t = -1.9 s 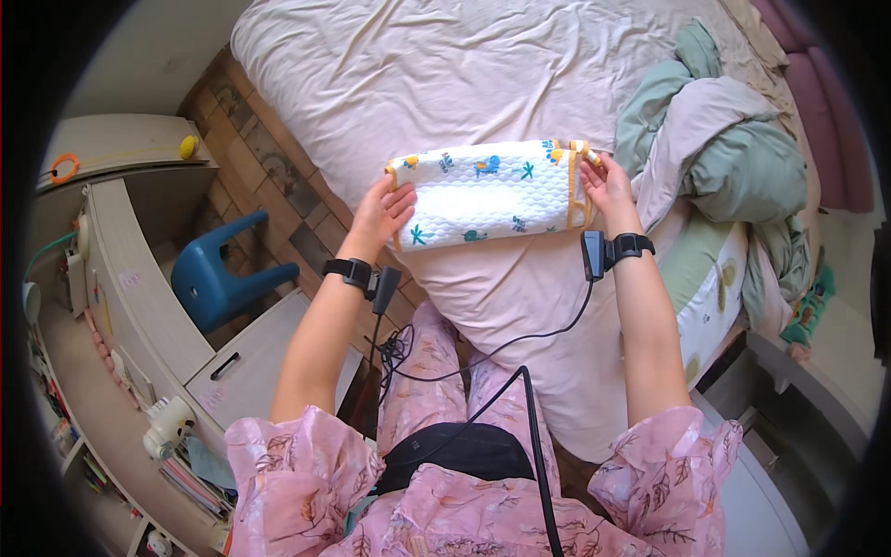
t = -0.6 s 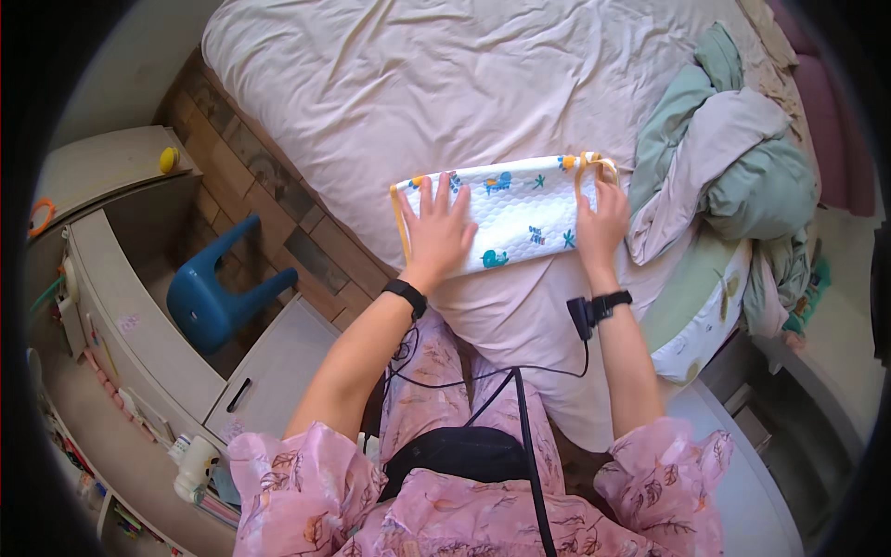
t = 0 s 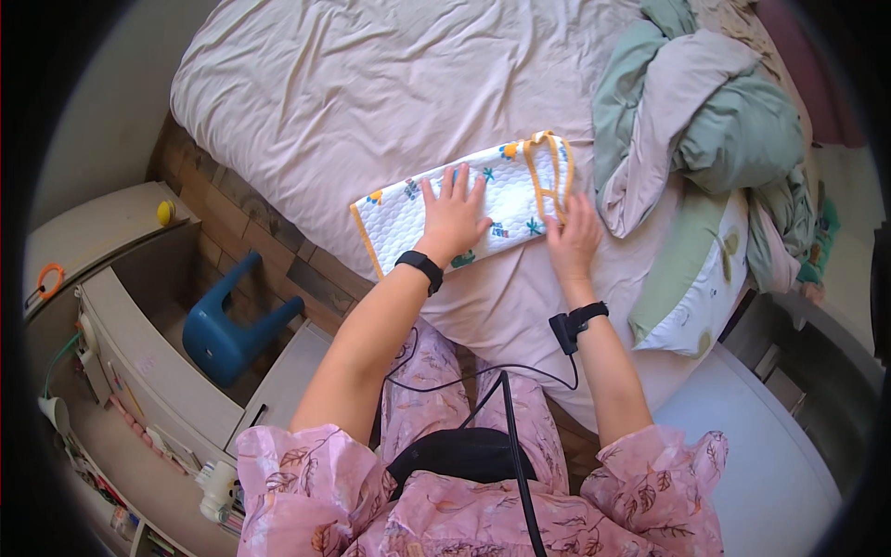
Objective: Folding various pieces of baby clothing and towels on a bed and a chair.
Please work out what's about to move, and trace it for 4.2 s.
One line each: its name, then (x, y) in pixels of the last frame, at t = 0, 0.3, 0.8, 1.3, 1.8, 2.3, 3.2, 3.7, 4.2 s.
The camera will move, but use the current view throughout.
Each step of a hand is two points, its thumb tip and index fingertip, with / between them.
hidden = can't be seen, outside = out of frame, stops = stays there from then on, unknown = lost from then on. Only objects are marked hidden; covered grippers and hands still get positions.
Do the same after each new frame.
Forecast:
white quilted baby cloth with orange trim: (466, 206) (470, 202) (468, 203) (435, 219) (438, 223) (432, 223) (427, 225) (420, 234) (423, 232)
left hand: (489, 217)/(484, 176) (536, 197)/(535, 174) (457, 143)/(485, 159) (446, 201)/(452, 190) (435, 174)/(458, 190) (432, 191)/(432, 187) (431, 233)/(424, 219) (393, 227)/(377, 207) (405, 217)/(371, 190)
right hand: (561, 216)/(578, 200) (572, 206)/(577, 198) (496, 242)/(502, 225) (455, 264)/(458, 254) (462, 277)/(464, 268) (466, 278)/(461, 260) (438, 294)/(435, 262) (431, 251)/(433, 208) (452, 245)/(451, 209)

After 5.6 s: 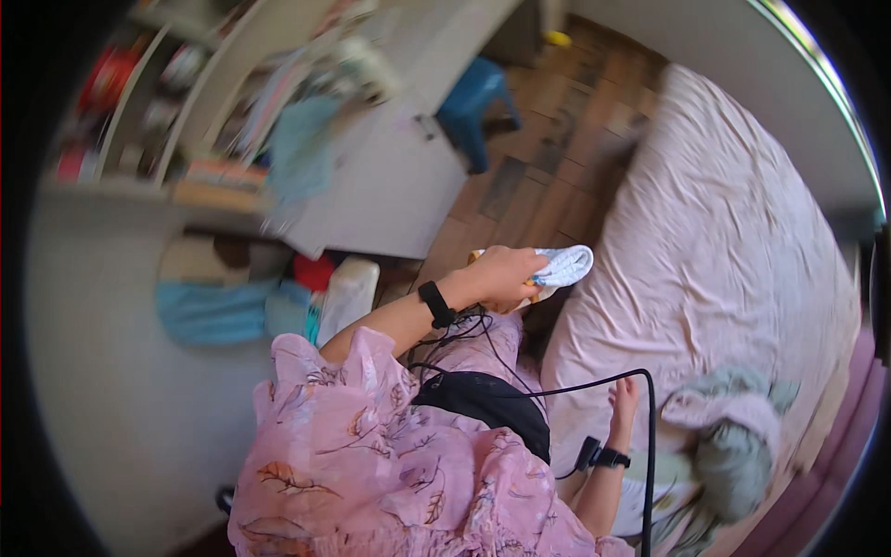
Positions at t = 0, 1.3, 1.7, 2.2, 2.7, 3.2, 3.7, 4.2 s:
white quilted baby cloth with orange trim: (553, 269) (312, 243) (315, 241) (315, 241) (315, 241) (315, 241) hidden hidden
left hand: (541, 288)/(536, 270) (295, 247)/(305, 247) (324, 275)/(331, 278) (371, 243)/(378, 248) (452, 141)/(452, 142) (475, 64)/(478, 74) (507, 24)/(512, 32) outside
right hand: (618, 377)/(621, 373) (475, 299)/(482, 290) (477, 298)/(485, 290) (566, 313)/(565, 313) (689, 323)/(684, 318) (735, 212)/(727, 208) (722, 130)/(717, 128) (733, 127)/(730, 125)

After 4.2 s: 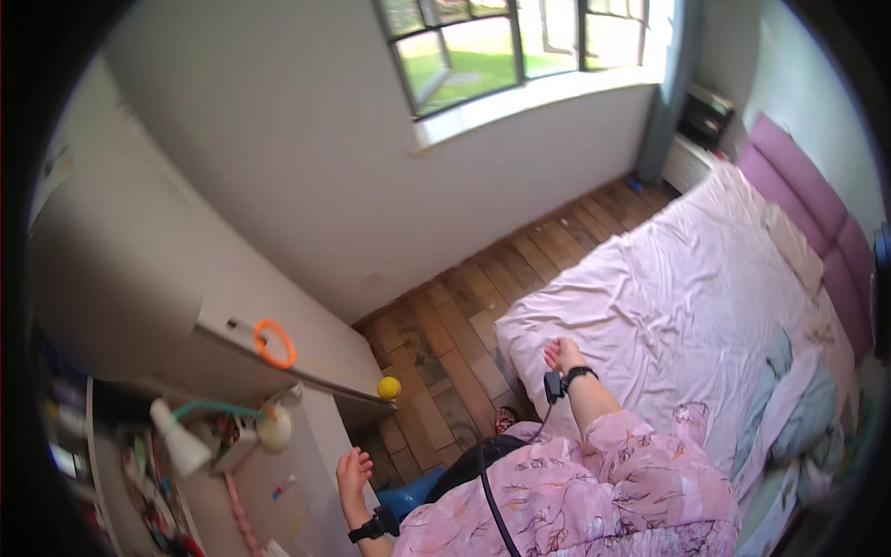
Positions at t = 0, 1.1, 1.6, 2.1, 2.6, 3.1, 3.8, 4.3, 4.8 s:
pale pink bed sheet: (675, 306) (681, 322) (677, 296) (682, 309) (691, 333) (692, 313) (691, 308) (723, 332) (723, 332)
left hand: (352, 451)/(359, 450) (447, 239)/(446, 244) (460, 237)/(460, 240) (464, 249)/(464, 251) (514, 312)/(515, 310) (518, 322)/(510, 323) (497, 261)/(490, 267) (536, 193)/(533, 199) (592, 136)/(590, 142)
right hand: (557, 338)/(553, 339) (519, 327)/(524, 340) (483, 303)/(484, 315) (478, 296)/(477, 305) (531, 371)/(520, 383) (522, 395)/(513, 399) (538, 387)/(532, 395) (599, 271)/(594, 277) (669, 196)/(664, 198)

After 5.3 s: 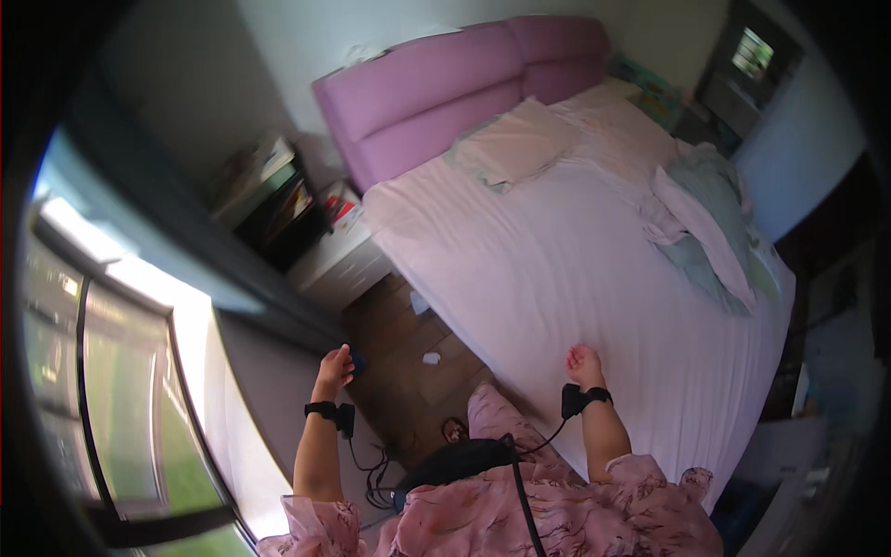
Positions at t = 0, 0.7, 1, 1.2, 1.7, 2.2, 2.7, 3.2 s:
pale pink bed sheet: (585, 265) (585, 265) (589, 250) (598, 256) (610, 272) (622, 325) stops
left hand: (347, 345)/(351, 350) (396, 257)/(391, 263) (407, 246)/(398, 242) (404, 233)/(405, 242) (391, 240)/(393, 240) (399, 239)/(397, 244) (516, 285)/(515, 292) unknown
right hand: (581, 347)/(578, 346) (489, 332)/(473, 342) (476, 331)/(460, 335) (476, 335)/(466, 338) (457, 348)/(450, 350) (498, 366)/(492, 365) (547, 494)/(542, 488) outside

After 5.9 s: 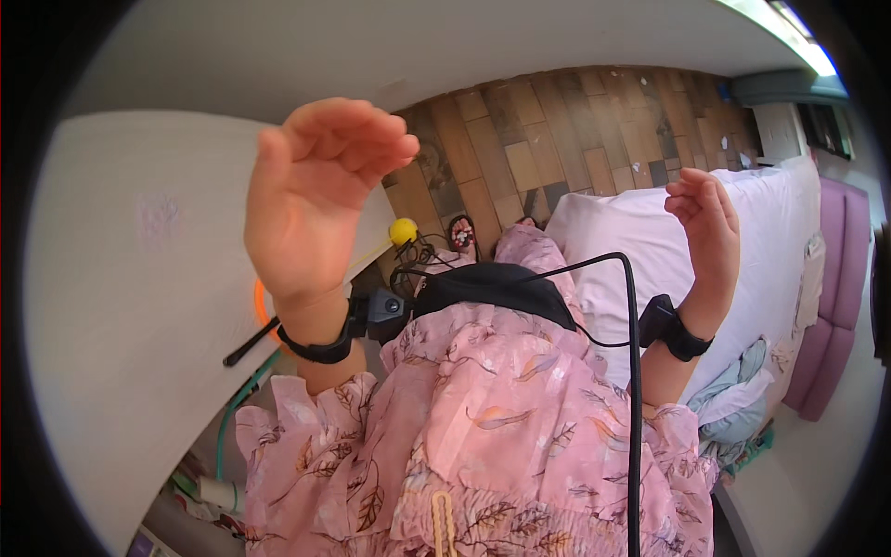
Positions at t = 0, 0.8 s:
left hand: (253, 140)/(364, 106) (416, 200)/(466, 200)
right hand: (708, 183)/(685, 172) (707, 259)/(689, 248)

